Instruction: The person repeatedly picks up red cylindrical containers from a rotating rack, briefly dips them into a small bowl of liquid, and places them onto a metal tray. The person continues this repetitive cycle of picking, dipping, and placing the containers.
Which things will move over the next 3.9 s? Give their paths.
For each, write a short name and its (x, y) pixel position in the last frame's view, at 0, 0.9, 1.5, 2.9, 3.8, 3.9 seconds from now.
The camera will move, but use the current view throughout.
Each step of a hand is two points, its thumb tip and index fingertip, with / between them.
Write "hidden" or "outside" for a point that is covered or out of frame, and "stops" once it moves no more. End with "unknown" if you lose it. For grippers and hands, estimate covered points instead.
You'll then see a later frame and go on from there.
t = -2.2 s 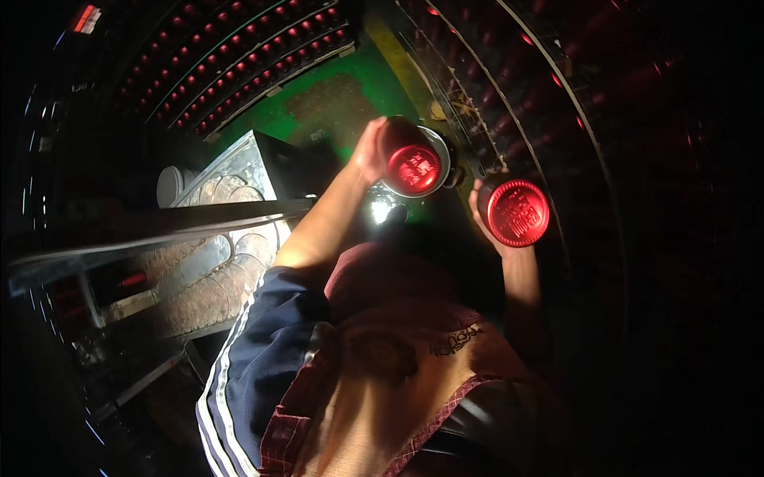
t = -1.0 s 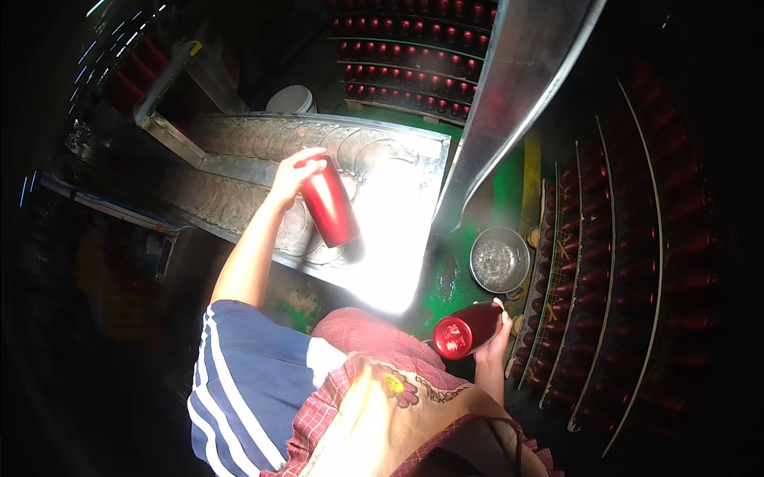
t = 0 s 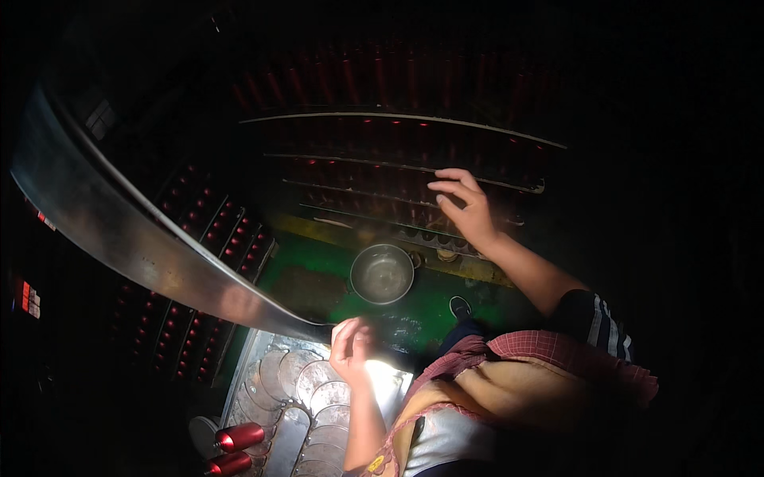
red metal bottle: hidden (414, 149) (350, 247) outside hidden hidden
red metal bottle: hidden (488, 139) (400, 175) outside stops
left hand: (357, 333)/(355, 320) (366, 157)/(367, 155) (339, 260)/(350, 250) (351, 364)/(345, 357) (463, 60)/(460, 44) (465, 60)/(462, 45)
right hand: (440, 202)/(433, 188) (494, 117)/(478, 120) (397, 180)/(388, 186) (363, 336)/(344, 335) (544, 80)/(543, 59) (543, 81)/(543, 61)

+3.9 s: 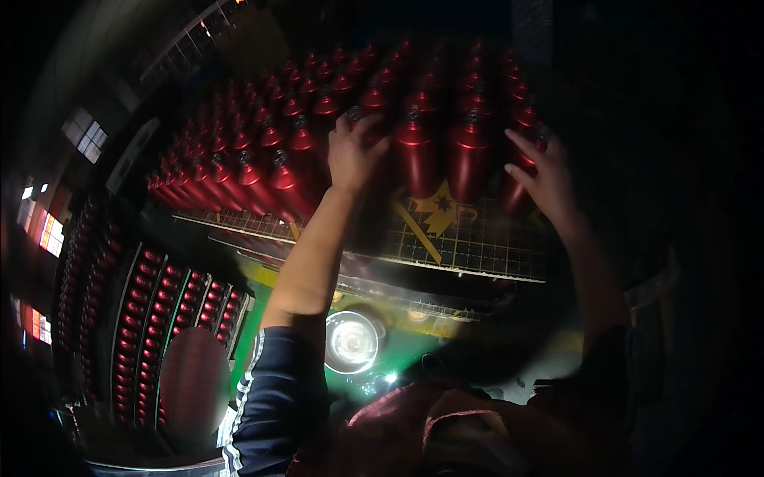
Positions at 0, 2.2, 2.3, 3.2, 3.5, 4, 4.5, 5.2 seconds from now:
red metal bottle: (362, 150) outside outside hidden hidden hidden hidden hidden
red metal bottle: (523, 171) outside (231, 472) hidden hidden outside stops
red metal bottle: (417, 153) (417, 153) (417, 153) (417, 153) (453, 207) (269, 394) (255, 391) outside
red metal bottle: (469, 157) (469, 157) (469, 157) (469, 157) (520, 213) (381, 399) (318, 357) outside
left hand: (385, 144)/(378, 118) outside outside (320, 450)/(302, 439) (482, 244)/(487, 187) (240, 380)/(259, 369) (253, 385)/(268, 378) outside
right hand: (514, 166)/(516, 129) outside outside (573, 320)/(600, 266) (525, 257)/(536, 206) (352, 377)/(329, 372) (310, 356)/(290, 361) (352, 467)/(341, 463)

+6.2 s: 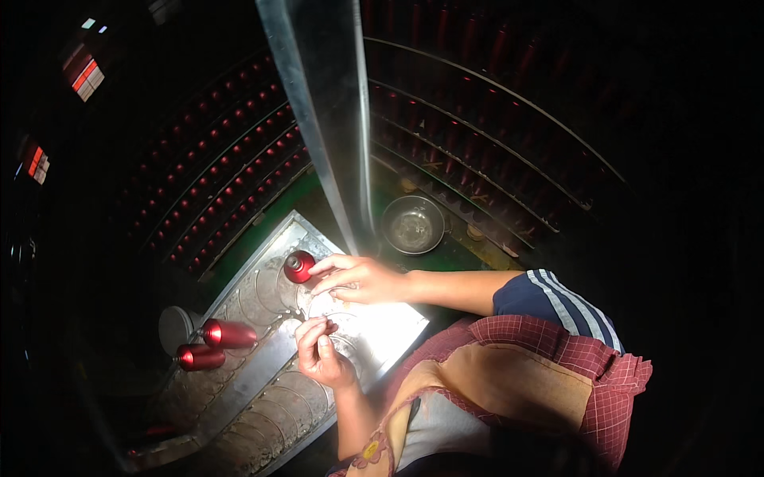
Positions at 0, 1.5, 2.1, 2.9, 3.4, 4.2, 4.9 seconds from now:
red metal bottle: hidden (409, 164) (403, 166) (232, 317) (217, 337) hidden hidden
red metal bottle: hidden (498, 108) (469, 120) (304, 287) (249, 317) stops
red metal bottle: hidden hidden hidden hidden hidden (548, 44) (417, 148)
red metal bottle: hidden hidden hidden hidden hidden (601, 73) (546, 82)
left hand: (322, 337)/(323, 324) (398, 168)/(411, 168) (393, 175)/(408, 169) (234, 301)/(223, 297) (319, 336)/(317, 328) (552, 51)/(553, 41) (417, 156)/(423, 141)
right hand: (338, 297)/(319, 294) (503, 107)/(487, 106) (452, 142)/(443, 142) (313, 277)/(300, 263) (329, 316)/(309, 314) (585, 77)/(586, 67) (521, 103)/(505, 106)

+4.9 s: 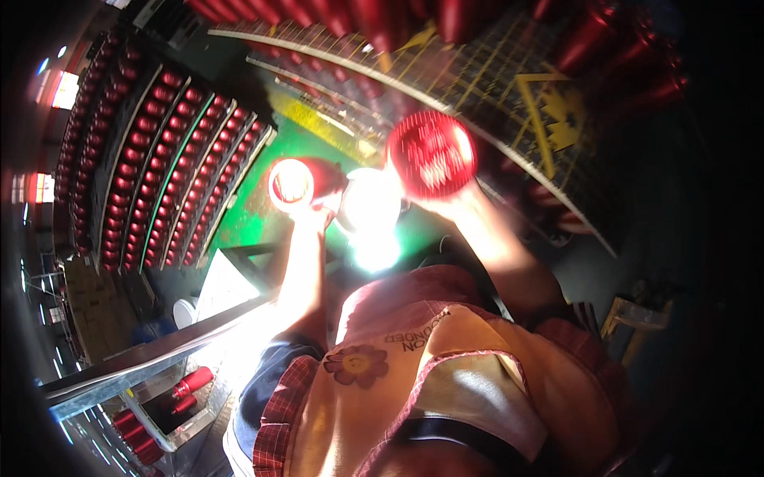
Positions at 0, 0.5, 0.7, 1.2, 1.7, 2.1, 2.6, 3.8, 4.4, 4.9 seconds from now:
red metal bottle: (304, 186) (292, 249) (307, 349) (196, 349) (189, 383) (189, 383) hidden hidden hidden hidden
red metal bottle: (431, 159) (337, 206) (360, 298) (217, 413) (193, 373) (186, 390) stops
red metal bottle: hidden hidden hidden hidden hidden hidden hidden (294, 171) (282, 400) (191, 359)
red metal bottle: hidden hidden hidden hidden hidden hidden hidden (342, 150) (398, 313) (190, 387)
left hand: (314, 187)/(315, 170) (286, 226)/(304, 213) (272, 313)/(277, 302) (191, 338)/(183, 336) (215, 388)/(208, 386) (262, 351)/(258, 346) (567, 28)/outside (304, 178)/(326, 174) (257, 363)/(263, 349) (194, 342)/(186, 341)
right hand: (430, 136)/(402, 139) (368, 172)/(343, 185) (386, 235)/(364, 250) (231, 359)/(221, 341) (206, 346)/(192, 343) (301, 344)/(286, 339) (673, 92)/(684, 73) (368, 140)/(339, 151) (402, 257)/(384, 288) (214, 361)/(198, 357)

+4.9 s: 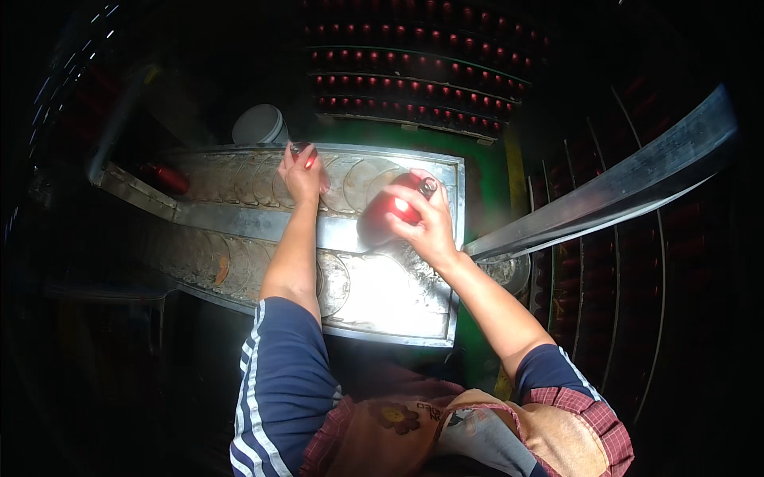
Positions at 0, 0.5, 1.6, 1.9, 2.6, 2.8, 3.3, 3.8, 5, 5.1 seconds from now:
red metal bottle: hidden hidden (695, 279) (591, 257) (541, 238) (496, 314) (327, 179) (277, 177) hidden hidden
red metal bottle: hidden hidden (709, 354) (662, 339) (604, 273) (581, 320) (461, 272) (344, 174) (234, 171) (229, 171)
left hand: (319, 160)/(313, 147) (410, 283)/(415, 277) (691, 277)/(700, 263) (602, 242)/(599, 245) (544, 226)/(559, 240) (512, 269)/(510, 274) (335, 169)/(326, 151) (322, 242)/(321, 229) (699, 285)/(709, 279) (698, 284)/(709, 275)
right hand: (392, 219)/(392, 193) (415, 273)/(406, 254) (697, 357)/(702, 357) (665, 339)/(663, 324) (607, 268)/(601, 257) (584, 300)/(577, 294) (490, 266)/(493, 239) (340, 192)/(329, 169) (702, 328)/(709, 325) (702, 343)/(707, 341)

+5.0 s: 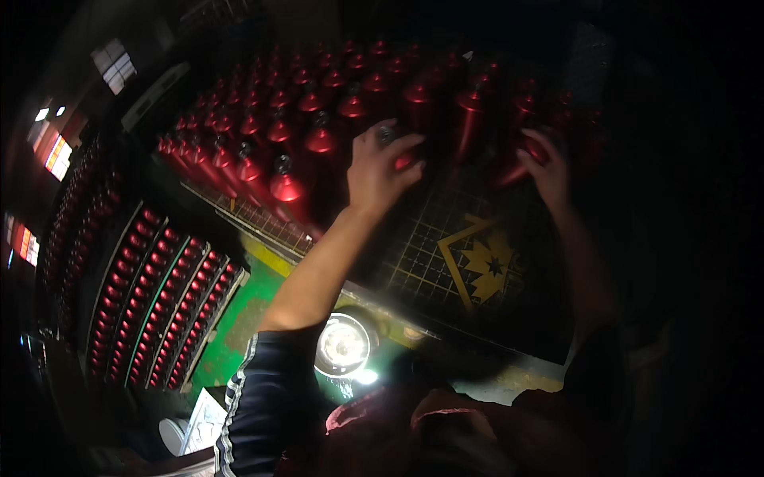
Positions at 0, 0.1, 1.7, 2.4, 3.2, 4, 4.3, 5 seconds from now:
red metal bottle: (400, 167) (377, 200) (285, 395) (298, 458) outside stops
red metal bottle: (521, 162) (516, 183) (192, 279) (146, 409) outside outside outside hidden
rounded red flask: hidden hidden hidden hidden hidden (65, 356) (84, 406) (138, 463)
rounded red flask: hidden hidden hidden hidden hidden (71, 309) (63, 307) (124, 437)
left hand: (413, 166)/(415, 134) (392, 195)/(385, 158) (181, 371)/(188, 366) (178, 455)/(178, 462) (133, 459)/(133, 460) (69, 355)/(61, 353) (82, 409)/(83, 415) (140, 469)/(134, 458)
right hand: (516, 149)/(521, 126) (540, 165)/(548, 141) (206, 263)/(203, 272) (133, 403)/(128, 405) (95, 398)/(93, 400) (69, 306)/(63, 302) (58, 303)/(56, 295) (122, 434)/(123, 442)

